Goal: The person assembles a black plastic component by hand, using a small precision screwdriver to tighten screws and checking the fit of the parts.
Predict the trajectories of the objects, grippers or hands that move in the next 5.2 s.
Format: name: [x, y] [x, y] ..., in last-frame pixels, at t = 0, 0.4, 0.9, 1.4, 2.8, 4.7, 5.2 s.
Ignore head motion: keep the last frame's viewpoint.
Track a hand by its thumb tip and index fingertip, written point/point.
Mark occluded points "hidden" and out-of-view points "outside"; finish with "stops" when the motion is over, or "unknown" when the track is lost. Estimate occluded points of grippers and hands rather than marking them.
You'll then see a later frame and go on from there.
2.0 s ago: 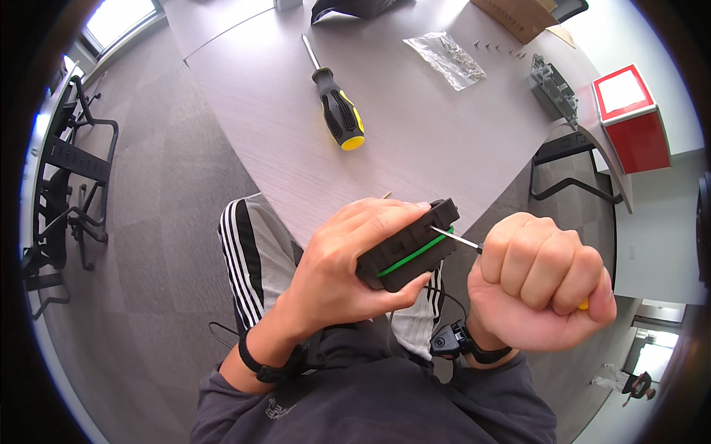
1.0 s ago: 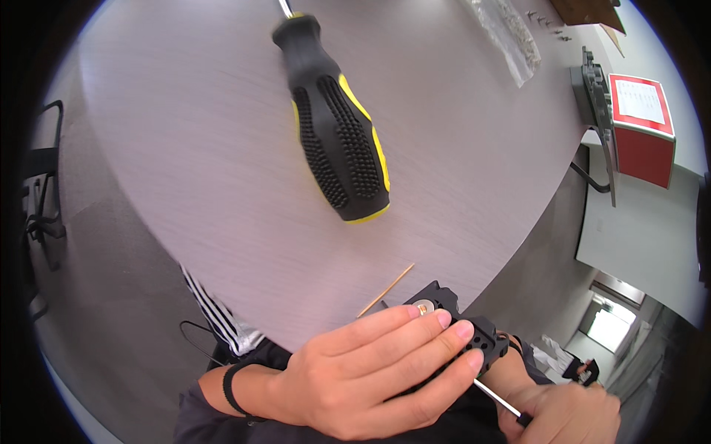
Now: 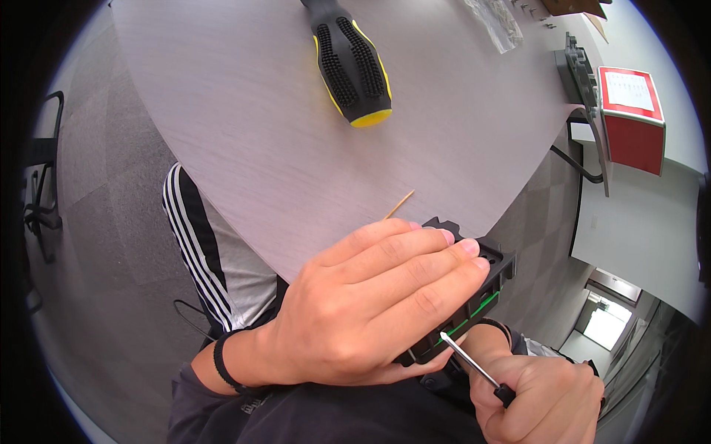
black plastic connector with green seal: [455, 291] [455, 294] [450, 278] [455, 293] [446, 294] [404, 265] [404, 265]
small yellow screwdriver handle: hidden hidden hidden hidden hidden [579, 366] [509, 359]
reversible screwdriver shaft with black collar: [503, 393] [499, 394] [511, 399] [497, 386] [483, 378] [404, 368] [417, 421]
left hand: [450, 320]/[473, 263] [452, 323]/[471, 269] [458, 336]/[471, 282] [444, 318]/[476, 262] [430, 322]/[469, 265] [370, 377]/[381, 383] [449, 425]/[430, 367]
right hand: outside/[548, 436] outside/[552, 438] outside outside outside [610, 374]/[582, 382] [573, 362]/[545, 379]

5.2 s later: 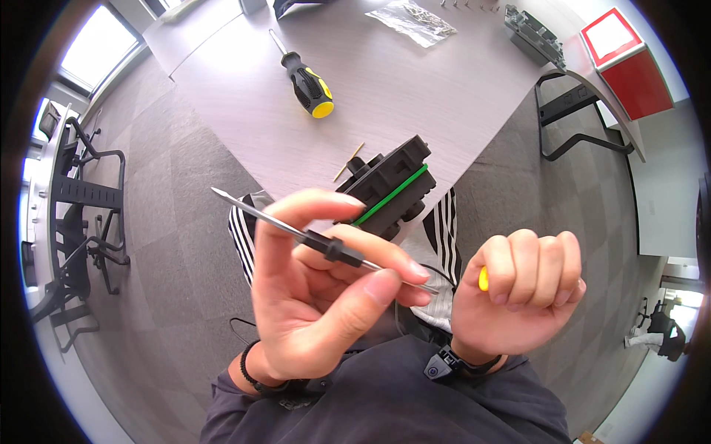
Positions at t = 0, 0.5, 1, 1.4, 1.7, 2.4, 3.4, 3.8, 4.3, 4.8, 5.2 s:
black plastic connector with green seal: [383, 189] [383, 189] [383, 189] [383, 189] [383, 189] [383, 189] [383, 189] [383, 189] [368, 197] [371, 191] [374, 193]
small yellow screwdriver handle: [505, 279] [512, 271] [510, 284] [486, 289] [481, 293] [530, 317] [528, 314] [534, 303] [476, 269] [465, 287] [480, 252]
reversible screwdriver shaft with black collar: [331, 248] [418, 288] [421, 298] [431, 295] [435, 298] [476, 320] [460, 318] [460, 264] [407, 232] [421, 255] [418, 240]
left hand: [371, 269]/[331, 187] [399, 298]/[420, 250] [374, 312]/[408, 282] [401, 313]/[412, 280] [398, 314]/[410, 288] [437, 334]/[428, 294] [413, 328]/[408, 311] [386, 277]/[328, 167] [397, 264]/[368, 185] [403, 249]/[371, 190] [397, 241]/[384, 172]
right hand: [596, 269]/[564, 299] [590, 251]/[564, 283] [581, 232]/[566, 265] [555, 239]/[539, 281] [542, 238]/[530, 277] [600, 284]/[557, 324] [611, 275]/[548, 324] [601, 345]/[546, 341] [535, 300]/[486, 311] [528, 339]/[478, 328] [546, 229]/[510, 292]

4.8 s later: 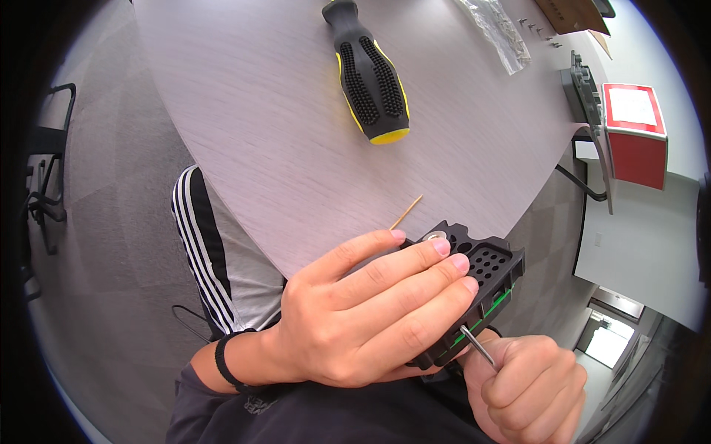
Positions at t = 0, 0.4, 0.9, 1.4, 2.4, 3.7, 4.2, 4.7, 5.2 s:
black plastic connector with green seal: [461, 289] [465, 291] [465, 293] [465, 290] [462, 281] [445, 287] [443, 284] stops
small yellow screwdriver handle: [531, 402] [557, 388] [655, 303] [666, 275] [554, 407] hidden hidden hidden hidden
reversible screwdriver shaft with black collar: [485, 355] [493, 348] [492, 331] [491, 333] [489, 337] [472, 364] [466, 373] [461, 378] [462, 383]
left hand: [458, 336]/[458, 282] [449, 321]/[480, 264] [447, 324]/[471, 275] [454, 316]/[475, 277] [441, 303]/[473, 258] [465, 336]/[472, 283] [448, 316]/[468, 283] [441, 314]/[470, 284] [433, 310]/[464, 293]
right hand: outside/[530, 427] [615, 425]/[562, 412] unknown

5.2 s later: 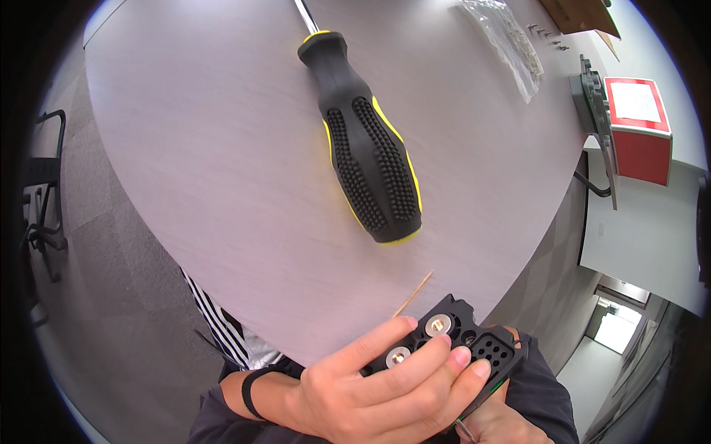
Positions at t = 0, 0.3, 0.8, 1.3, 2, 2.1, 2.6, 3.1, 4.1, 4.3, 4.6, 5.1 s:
black plastic connector with green seal: [450, 357] [459, 360] [461, 369] [459, 368] [456, 366] [458, 366] [456, 366] [460, 365] [443, 360] [441, 362] [441, 368] [458, 369]
small yellow screwdriver handle: hidden hidden outside outside outside outside hidden hidden hidden hidden hidden [583, 424]
reversible screwdriver shaft with black collar: [467, 432] [469, 429] [462, 414] [458, 418] [453, 415] [455, 416] [463, 426] [453, 426] [445, 433] [443, 434] [441, 436] [557, 364]
left hand: [443, 381]/[472, 366] [455, 381]/[467, 355] [469, 373]/[470, 346] [461, 383]/[464, 346] [456, 387]/[464, 349] [457, 387]/[467, 349] [463, 393]/[469, 355] [463, 400]/[474, 362] [438, 390]/[461, 373] [434, 395]/[459, 375] [441, 399]/[450, 371] [462, 392]/[464, 361]
right hand: outside outside outside outside outside outside outside outside outside outside outside outside/[571, 426]

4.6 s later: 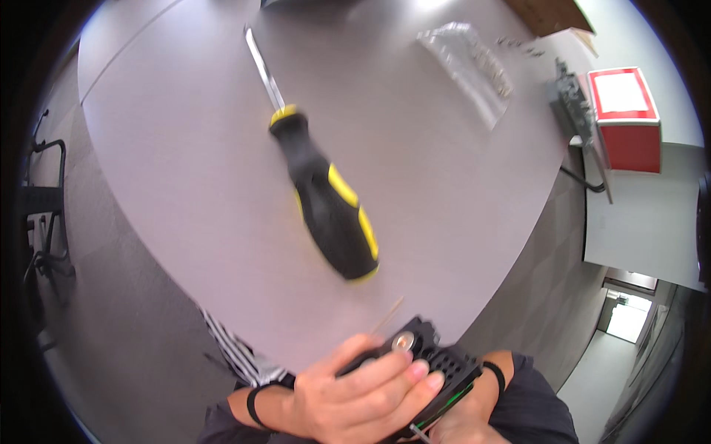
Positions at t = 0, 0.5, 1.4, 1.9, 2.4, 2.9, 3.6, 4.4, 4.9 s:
black plastic connector with green seal: [417, 375] [430, 376] [468, 404] [465, 412] [464, 416] [467, 418] [458, 404] [441, 403] [442, 410]
small yellow screwdriver handle: hidden [566, 425] [523, 403] [521, 411] [521, 414] [523, 416] [521, 399] [507, 391] [507, 392]
reversible screwdriver shaft with black collar: [422, 435] [533, 369] hidden hidden hidden hidden hidden hidden hidden
left hand: [419, 403]/[424, 377] [442, 396]/[427, 368] [444, 441]/outside outside outside outside [434, 443]/outside outside outside
right hand: outside outside/[554, 426] [497, 394]/[534, 341] [507, 389]/[536, 361] [491, 394]/[533, 365] [500, 407]/[545, 351] [482, 388]/[524, 341] [459, 396]/[500, 337] [470, 393]/[498, 339]

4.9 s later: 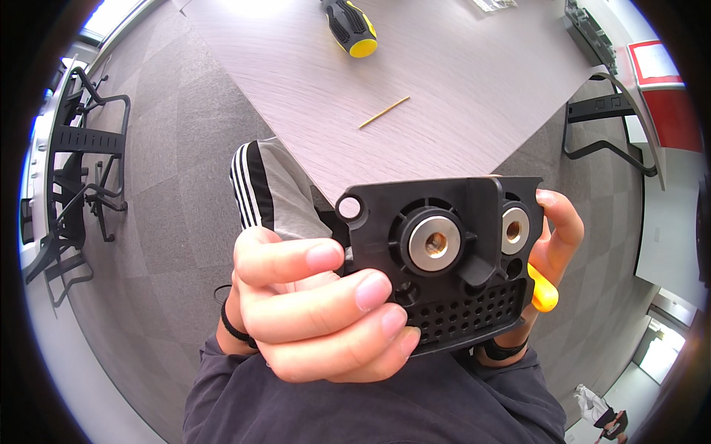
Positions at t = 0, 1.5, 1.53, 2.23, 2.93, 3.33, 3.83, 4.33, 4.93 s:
black plastic connector with green seal: [444, 262] [439, 262] [438, 262] [447, 268] [310, 241] hidden hidden hidden hidden
small yellow screwdriver handle: [540, 289] [535, 288] [534, 288] [537, 294] [478, 304] [529, 307] hidden hidden hidden
left hand: [396, 311]/[411, 326] [389, 331]/[415, 326] [389, 332]/[415, 325] [409, 324]/[418, 326] [339, 285]/[276, 187] [362, 211]/[367, 127] [524, 305]/[526, 229] [506, 378]/[515, 328] [436, 412]/[443, 367]
right hand: [492, 286]/[521, 197] [448, 286]/[531, 199] [447, 286]/[531, 200] [465, 286]/[528, 197] [451, 318]/[482, 229] [514, 316]/[552, 273] [513, 371]/[552, 346] [500, 416]/[526, 393] outside/[445, 428]

